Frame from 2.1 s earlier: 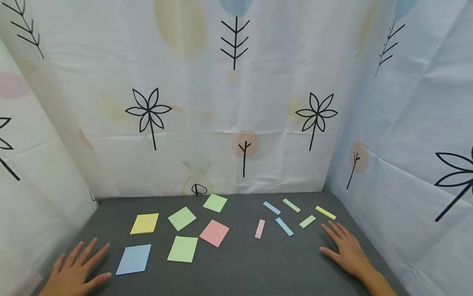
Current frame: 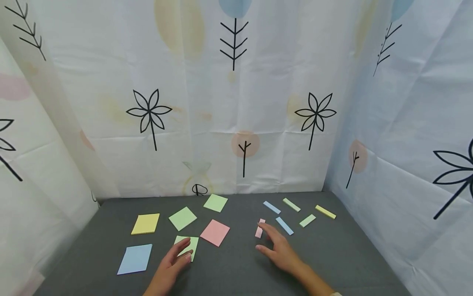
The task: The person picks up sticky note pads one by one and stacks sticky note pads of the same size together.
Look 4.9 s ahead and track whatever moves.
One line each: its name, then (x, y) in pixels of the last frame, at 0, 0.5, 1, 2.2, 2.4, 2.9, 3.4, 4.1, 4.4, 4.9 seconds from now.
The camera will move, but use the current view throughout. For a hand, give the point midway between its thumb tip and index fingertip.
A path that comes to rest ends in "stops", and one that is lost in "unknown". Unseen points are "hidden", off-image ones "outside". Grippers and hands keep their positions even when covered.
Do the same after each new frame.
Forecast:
left hand: (189, 247) (197, 246) (198, 244) (203, 235) (205, 234) (208, 232) (213, 239) stops
right hand: (256, 237) (243, 239) (233, 232) (226, 237) (227, 239) (229, 246) (228, 240) (225, 242) (225, 242) (225, 236)

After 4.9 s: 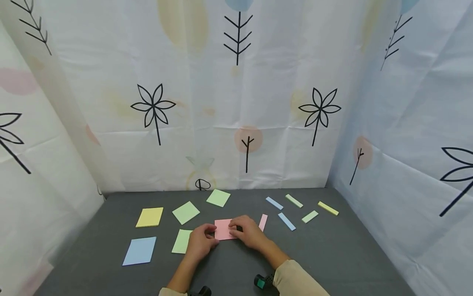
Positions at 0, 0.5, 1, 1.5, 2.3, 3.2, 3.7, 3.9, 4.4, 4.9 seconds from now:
left hand: (216, 236) (216, 234) (214, 226) (215, 228) (217, 238) stops
right hand: (228, 230) (229, 228) (232, 233) (233, 244) (233, 240) (227, 237) stops

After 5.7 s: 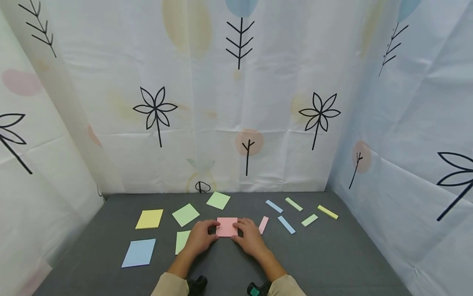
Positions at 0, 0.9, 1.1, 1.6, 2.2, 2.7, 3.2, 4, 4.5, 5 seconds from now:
green square sticky note pad: (218, 201) (218, 201) (218, 201) (218, 201) (219, 200) (219, 201) (215, 204) (209, 210) stops
left hand: (217, 232) (215, 216) (215, 214) (215, 213) (212, 212) (211, 211) (210, 216) (204, 224) (205, 220) (205, 219)

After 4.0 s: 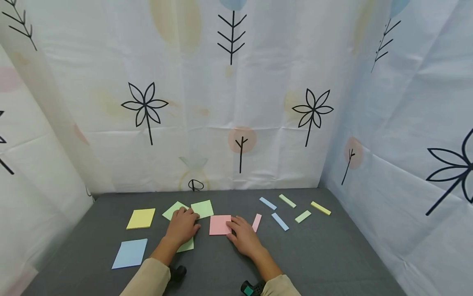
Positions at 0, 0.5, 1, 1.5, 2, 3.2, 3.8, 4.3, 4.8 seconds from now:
left hand: (198, 223) (198, 218) (198, 218) (198, 216) (200, 216) (198, 215) (198, 214) (193, 209) (191, 209)

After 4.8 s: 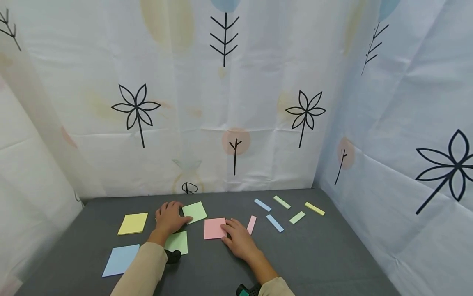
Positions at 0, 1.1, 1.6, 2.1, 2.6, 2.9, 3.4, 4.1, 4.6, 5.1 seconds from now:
green square sticky note pad: (194, 213) (194, 213) (200, 224) (209, 226) (212, 228) stops
left hand: (185, 213) (183, 212) (188, 219) (196, 220) (201, 224) (203, 225) (203, 225) (199, 230) (187, 225) (173, 224)

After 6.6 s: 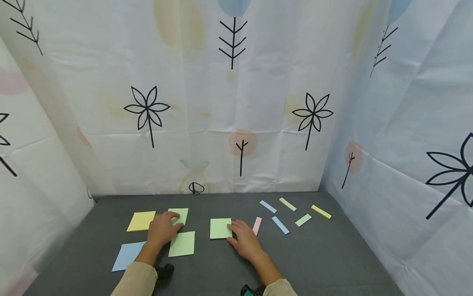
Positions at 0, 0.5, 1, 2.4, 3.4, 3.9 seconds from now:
green square sticky note pad: (177, 217) (179, 217) (181, 217) (181, 218) (186, 214) (190, 213)
left hand: (178, 223) (183, 221) (182, 223) (172, 223) (178, 215) (180, 212)

